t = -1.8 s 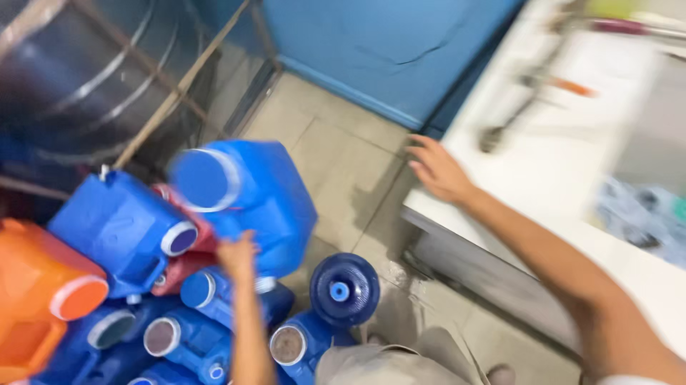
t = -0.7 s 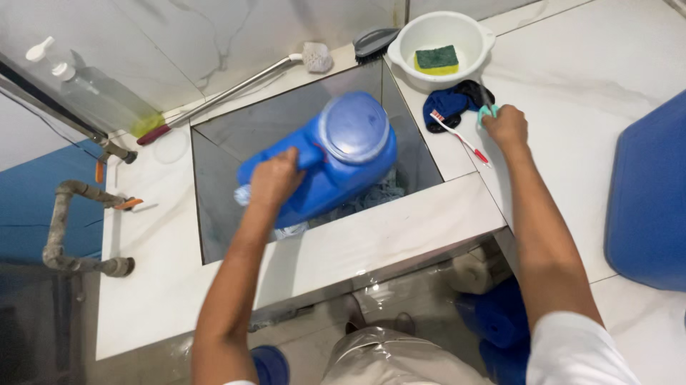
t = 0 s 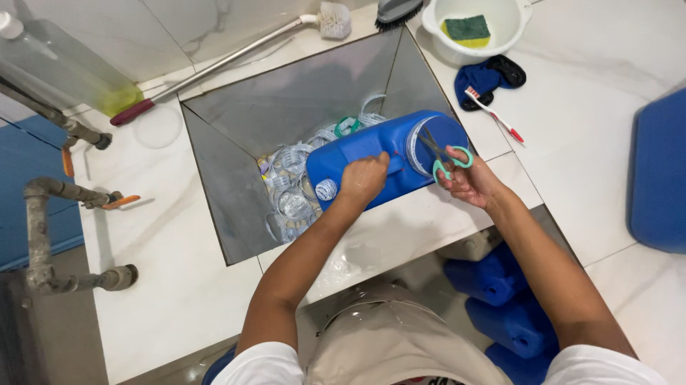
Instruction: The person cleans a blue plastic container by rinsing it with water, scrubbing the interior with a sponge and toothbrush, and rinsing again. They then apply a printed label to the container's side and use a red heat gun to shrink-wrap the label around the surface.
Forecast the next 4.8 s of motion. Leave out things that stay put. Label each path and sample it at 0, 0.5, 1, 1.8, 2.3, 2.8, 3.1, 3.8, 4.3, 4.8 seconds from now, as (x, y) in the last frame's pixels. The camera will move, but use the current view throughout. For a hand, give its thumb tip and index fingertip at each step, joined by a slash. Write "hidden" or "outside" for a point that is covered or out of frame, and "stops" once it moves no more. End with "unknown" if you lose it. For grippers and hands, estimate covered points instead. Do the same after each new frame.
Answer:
blue plastic water jug: (384, 163) (384, 162) (381, 163) (363, 168) (372, 168) (376, 171) (374, 170) (356, 163) (335, 150) (363, 141)
dark blue screw lid: (438, 144) (437, 142) (436, 152) (413, 161) (423, 163) (428, 162) (428, 160) (398, 139) (345, 101) (398, 97)
green-handled scissors: (444, 157) (431, 142) (407, 127) (382, 139) (384, 141) (383, 124) (387, 124) (417, 76) (381, 48) (540, 128)
left hand: (379, 169)/(379, 165) (379, 167)/(380, 165) (375, 168)/(375, 165) (358, 185)/(355, 173) (362, 182)/(361, 179) (365, 181)/(364, 181) (362, 183)/(363, 182) (343, 180)/(337, 172) (319, 157)/(305, 154) (360, 145)/(355, 140)
right hand: (449, 144)/(447, 177) (430, 128)/(429, 158) (423, 131)/(414, 115) (392, 140)/(384, 130) (400, 138)/(388, 134) (396, 133)/(388, 120) (398, 139)/(392, 127) (426, 88)/(424, 74) (381, 77)/(394, 74) (494, 102)/(499, 94)

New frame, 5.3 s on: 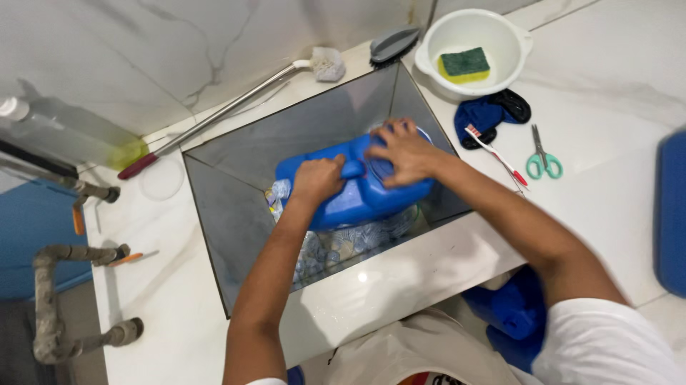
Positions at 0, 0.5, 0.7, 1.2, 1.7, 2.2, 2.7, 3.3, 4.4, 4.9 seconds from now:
blue plastic water jug: (354, 182) (366, 178) (366, 181) (360, 183) (368, 181) (393, 206) stops
dark blue screw lid: (397, 153) (414, 147) (417, 153) (408, 163) (419, 155) (431, 143) (375, 164) (298, 168) (478, 110) (515, 145)
clear bottle of yellow soap: (79, 137) (79, 137) (79, 137) (79, 137) (79, 137) (79, 137) (79, 137) (79, 137) (84, 129) (187, 103)
white pump dispenser top: (11, 107) (11, 107) (11, 107) (11, 107) (11, 107) (11, 107) (11, 107) (11, 107) (13, 92) (215, 40)
left hand: (345, 177)/(341, 167) (359, 169)/(357, 163) (354, 171)/(354, 163) (348, 175)/(345, 167) (352, 175)/(352, 168) (398, 170)/(397, 165) (350, 134)/(355, 141) (294, 144)/(302, 147) (138, 109)/(44, 129) (228, 109)/(166, 71)
right hand: (383, 182)/(374, 156) (388, 163)/(387, 120) (403, 189)/(385, 139) (408, 203)/(373, 176) (416, 190)/(383, 146) (417, 183)/(412, 127) (373, 196)/(360, 146) (303, 188)/(295, 140) (523, 103)/(525, 90) (539, 117)/(561, 111)

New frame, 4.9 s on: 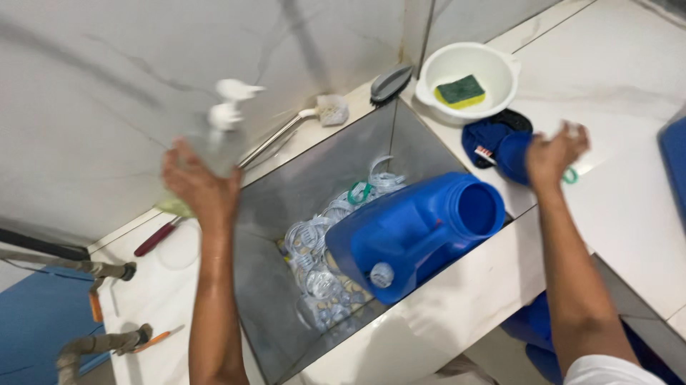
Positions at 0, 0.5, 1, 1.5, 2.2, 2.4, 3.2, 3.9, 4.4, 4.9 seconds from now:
clear bottle of yellow soap: (204, 166) (399, 116) (392, 111) (392, 100) (408, 102) (330, 122) (100, 200) (107, 210) stops
white pump dispenser top: (230, 103) (485, 65) (524, 40) (520, 47) (473, 38) (326, 59) (21, 179) (17, 187) stops
white plastic basin with sponge: (467, 83) (467, 83) (467, 83) (467, 83) (467, 83) (461, 83) (304, 170) (282, 162) (295, 140) (311, 163)
orange valve handle: (95, 306) (95, 306) (95, 306) (95, 306) (95, 306) (95, 306) (95, 306) (107, 283) (88, 292) (88, 292)
left hand: (237, 165)/(178, 138) (411, 140)/(404, 80) (393, 140)/(403, 84) (388, 126)/(414, 80) (404, 131)/(374, 81) (334, 135)/(271, 117) (154, 180)/(78, 208) (110, 257)/(101, 267) (282, 161)/(282, 165) (288, 172)/(293, 169)
right hand: (533, 128)/(552, 120) (444, 83)/(436, 80) (492, 57)/(488, 49) (490, 60)/(484, 56) (434, 120)/(433, 83) (459, 132)/(457, 121) (341, 199)/(334, 196) (313, 189)/(308, 186) (308, 178)/(304, 172) (265, 152)/(267, 159)

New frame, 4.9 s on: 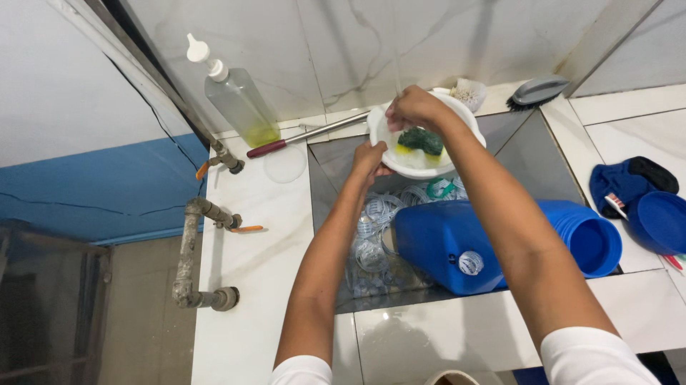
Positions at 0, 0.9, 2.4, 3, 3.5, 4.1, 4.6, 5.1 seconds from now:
white plastic basin with sponge: (424, 137) (372, 142) (387, 146) (388, 147) (367, 147) (393, 103) (419, 132) (384, 151)
left hand: (388, 140)/(392, 139) (339, 163)/(340, 157) (360, 164)/(361, 159) (361, 168)/(362, 162) (340, 170)/(340, 167) (368, 121)/(369, 118) (389, 148)/(393, 144) (352, 170)/(352, 165)
right hand: (384, 112)/(381, 119) (391, 107)/(388, 116) (385, 95)/(380, 106) (403, 82)/(399, 84) (421, 143)/(421, 136) (447, 151)/(441, 148) (472, 158)/(463, 156) (471, 161)/(464, 158)

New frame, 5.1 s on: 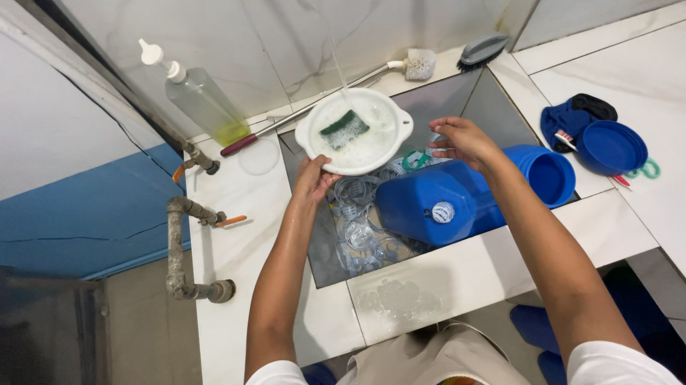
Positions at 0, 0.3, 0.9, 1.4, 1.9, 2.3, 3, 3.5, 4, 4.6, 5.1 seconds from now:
white plastic basin with sponge: (354, 132) (326, 118) (341, 83) (363, 103) (420, 103) (543, 70) (559, 67) stops
orange valve handle: (179, 173) (179, 173) (179, 173) (179, 173) (179, 173) (179, 173) (179, 173) (179, 173) (179, 173) (187, 185) hidden
left hand: (328, 156)/(328, 152) (306, 145)/(308, 140) (324, 110)/(327, 105) (333, 128)/(338, 121) (370, 135)/(372, 126) (480, 109)/(479, 102) (351, 93)/(352, 89) (362, 59)/(370, 58) (360, 69)/(375, 68) (220, 166)/(202, 175) (611, 227)/(613, 215)
right hand: (437, 127)/(430, 126) (431, 125)/(423, 126) (459, 129)/(449, 130) (458, 136)/(450, 133) (505, 134)/(494, 130) (578, 132)/(565, 128) (355, 95)/(349, 101) (352, 58)/(350, 67) (355, 57)/(351, 68) (391, 140)/(389, 127) outside

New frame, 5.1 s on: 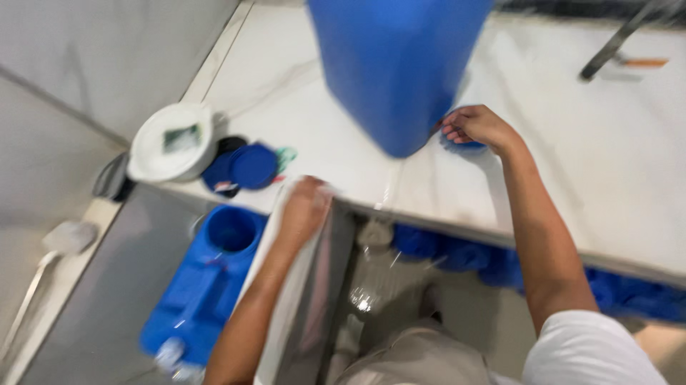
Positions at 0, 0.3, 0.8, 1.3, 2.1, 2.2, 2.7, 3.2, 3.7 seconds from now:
blue lid with white seal: (463, 137) (460, 138) (398, 165) (414, 153) outside outside outside outside outside
left hand: (327, 195)/(322, 185) (457, 182)/(441, 158) (365, 189)/(366, 190) (358, 143)/(346, 151) outside outside outside outside outside
right hand: (450, 117)/(440, 123) (453, 74)/(449, 67) (416, 94)/(420, 67) (436, 76)/(433, 70) (430, 20)/outside outside outside outside outside

